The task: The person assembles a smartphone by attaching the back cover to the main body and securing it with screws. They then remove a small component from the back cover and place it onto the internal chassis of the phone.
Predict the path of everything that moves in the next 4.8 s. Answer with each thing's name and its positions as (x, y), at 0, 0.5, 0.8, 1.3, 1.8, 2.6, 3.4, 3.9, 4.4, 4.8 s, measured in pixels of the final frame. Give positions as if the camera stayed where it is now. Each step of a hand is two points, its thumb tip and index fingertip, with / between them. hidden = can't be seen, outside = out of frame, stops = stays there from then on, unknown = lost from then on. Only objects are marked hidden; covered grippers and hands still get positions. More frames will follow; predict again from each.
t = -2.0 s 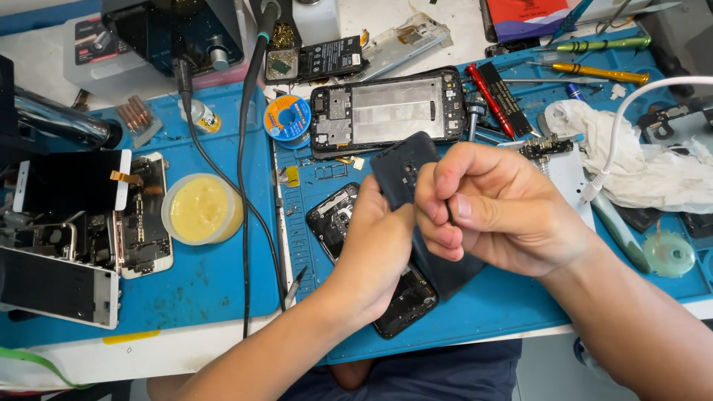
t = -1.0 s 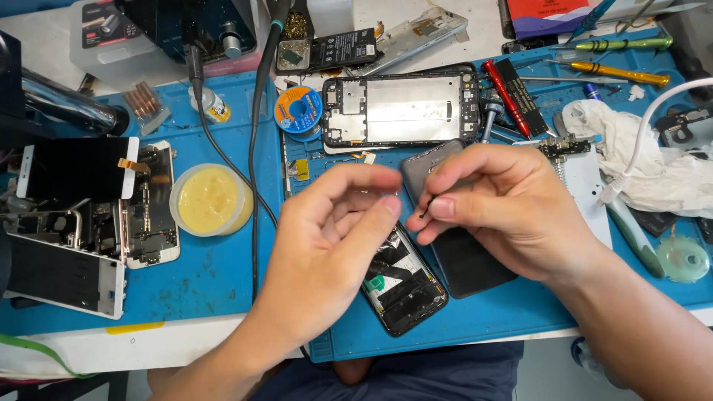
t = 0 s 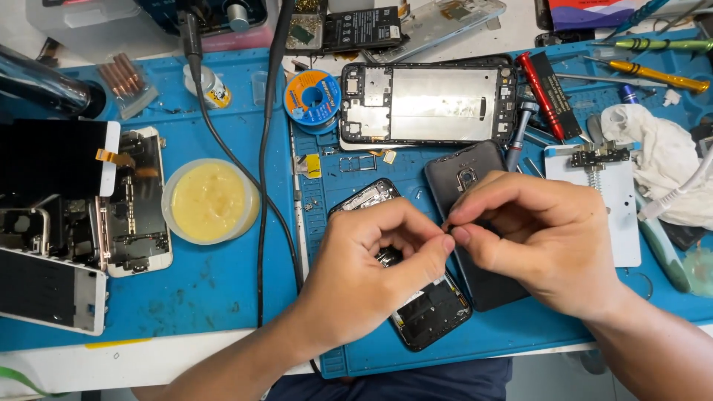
tiny black phone component: (448, 229) (458, 240) (452, 246) (441, 244) (286, 269) (231, 297) stops
left hand: (452, 245)/(446, 252) (459, 254)/(452, 264) (455, 260)/(451, 262) (442, 257)/(435, 261) (271, 280)/(279, 292) (227, 304)/(231, 302) stops
right hand: (459, 235)/(462, 224) (467, 239)/(507, 225) (472, 235)/(513, 220) (511, 196)/(537, 186) (472, 175)/(460, 170) (339, 269)/(330, 251) (338, 259)/(355, 269) (342, 272)/(331, 240) (343, 254)/(363, 256) (354, 256)/(366, 260)

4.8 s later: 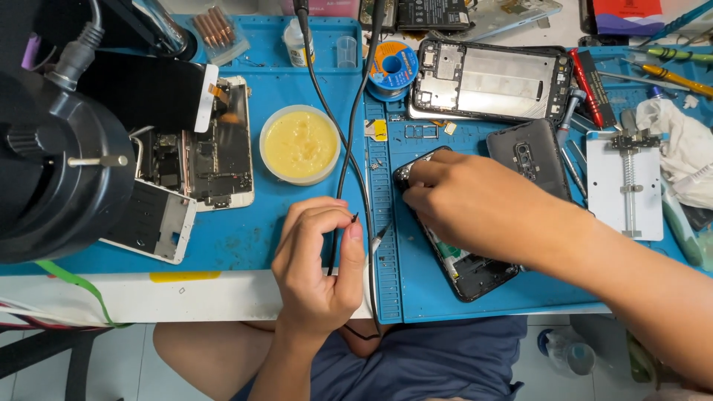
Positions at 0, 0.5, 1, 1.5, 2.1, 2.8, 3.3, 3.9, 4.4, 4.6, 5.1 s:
tiny black phone component: (354, 217) (353, 216) (353, 221) (361, 225) (574, 164) (579, 178) (578, 178) (576, 177) (591, 182) (600, 187) hidden
left hand: (351, 226)/(351, 227) (349, 225)/(348, 226) (348, 230)/(349, 228) (361, 228)/(355, 230) (584, 165)/(595, 142) (572, 177)/(582, 164) (571, 176)/(584, 158) (570, 175)/(588, 153) (589, 169)/(603, 156) (584, 177)/(618, 146) (596, 195)/(633, 162)
right hand: (427, 211)/(438, 215) (421, 212)/(432, 214) (430, 220)/(425, 230) (414, 209)/(403, 196) (601, 163)/(616, 140) (579, 198)/(600, 181) (575, 195)/(592, 182) (572, 195)/(590, 183) (594, 205)/(604, 193) (604, 213)/(614, 202) (610, 225)/(615, 212)

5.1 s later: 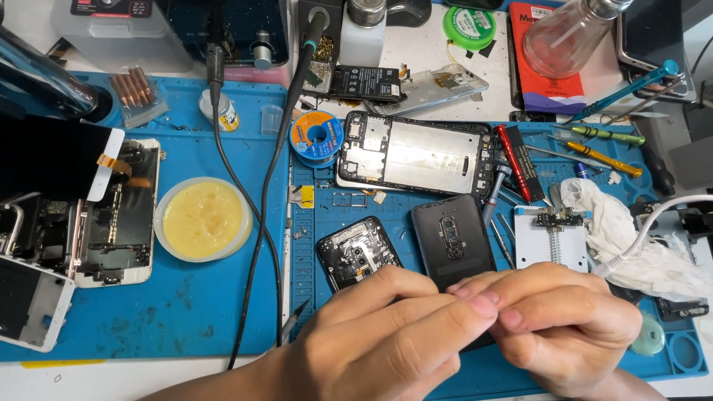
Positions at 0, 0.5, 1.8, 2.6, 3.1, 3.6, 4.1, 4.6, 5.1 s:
tiny black phone component: hidden hidden (471, 314) (471, 314) (463, 294) (454, 290) (471, 295) stops
left hand: (455, 323)/(479, 299) (456, 333)/(475, 307) (462, 316)/(456, 288) (462, 317)/(445, 285) (458, 295)/(454, 284) (449, 296)/(455, 264) (448, 295)/(464, 285) (455, 297)/(471, 286) (458, 298)/(469, 283)
right hand: (501, 332)/(507, 319) (501, 335)/(502, 317) (485, 324)/(490, 314) (481, 323)/(489, 317) (472, 307)/(478, 294) (477, 302)/(479, 291) (473, 309)/(490, 289) (475, 309)/(496, 298) (474, 308)/(495, 295)

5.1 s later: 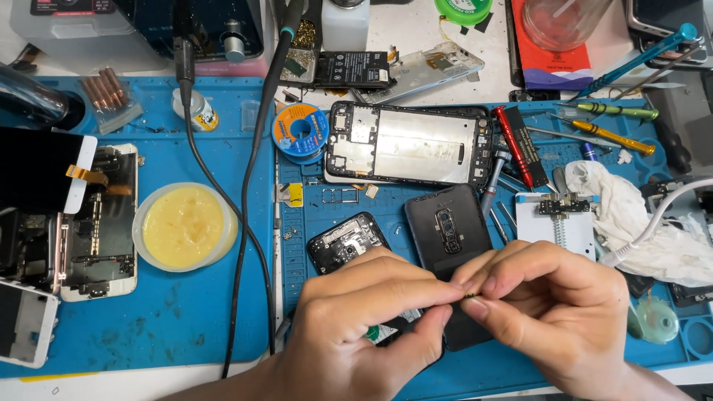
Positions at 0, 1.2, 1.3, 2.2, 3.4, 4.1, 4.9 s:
tiny black phone component: (468, 296) (468, 299) (468, 299) (468, 299) (468, 298) (467, 291) (447, 264)
left hand: (451, 304)/(462, 289) (449, 303)/(463, 293) (450, 302)/(463, 291) (452, 304)/(462, 293) (452, 304)/(461, 292) (420, 266)/(433, 247) (398, 242)/(408, 233)
right hand: (472, 309)/(493, 295) (472, 315)/(493, 295) (474, 316)/(492, 294) (473, 315)/(491, 294) (472, 312)/(492, 291) (469, 305)/(490, 287) (456, 276)/(453, 264)

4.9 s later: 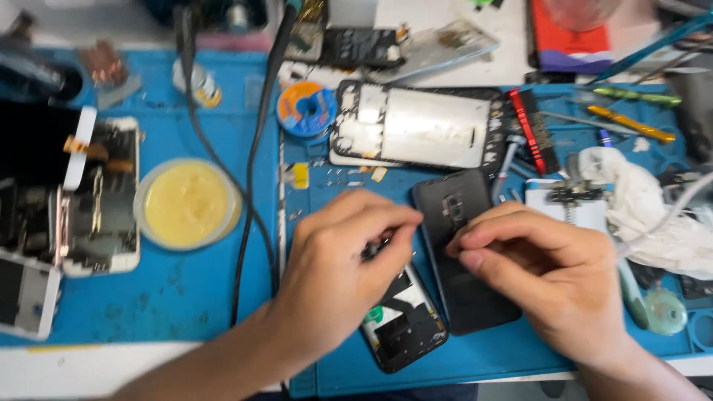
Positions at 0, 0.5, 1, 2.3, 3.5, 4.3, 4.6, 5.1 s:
tiny black phone component: (459, 248) (427, 263) (330, 270) (321, 266) (314, 274) (319, 270) (323, 266) hidden
left hand: (409, 224)/(420, 215) (269, 280)/(299, 259) (275, 307)/(300, 289) (271, 304)/(291, 301) (283, 297)/(291, 287) (282, 299)/(290, 287) (278, 302)/(296, 284) (280, 298)/(311, 275)
right hand: (468, 261)/(465, 248) (438, 270)/(443, 260) (341, 269)/(334, 268) (326, 264)/(325, 263) (320, 282)/(311, 261) (328, 267)/(323, 264) (328, 260)/(329, 260) (356, 251)/(368, 265)

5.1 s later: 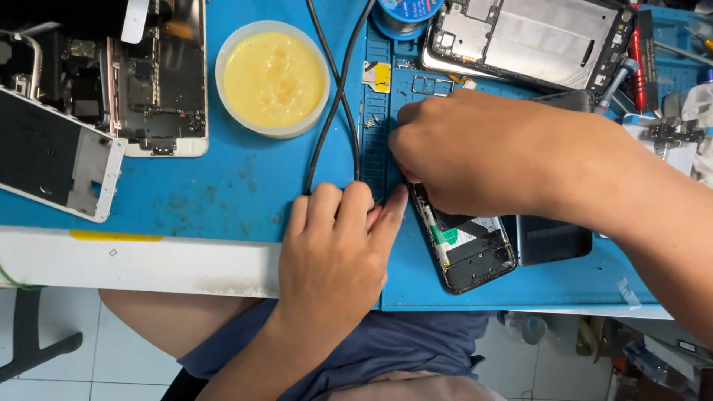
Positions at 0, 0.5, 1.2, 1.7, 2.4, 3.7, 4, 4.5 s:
left hand: (376, 203)/(406, 183) (397, 200)/(391, 204) (373, 206)/(401, 188) (373, 208)/(399, 189) (379, 206)/(406, 185) (383, 203)/(404, 186) stops
right hand: (449, 166)/(458, 183) (437, 182)/(447, 194) (420, 181)/(418, 179) (424, 180)/(415, 186) (415, 185)/(412, 176) (417, 185)/(411, 179) (422, 174)/(420, 181) (415, 178)/(415, 180)

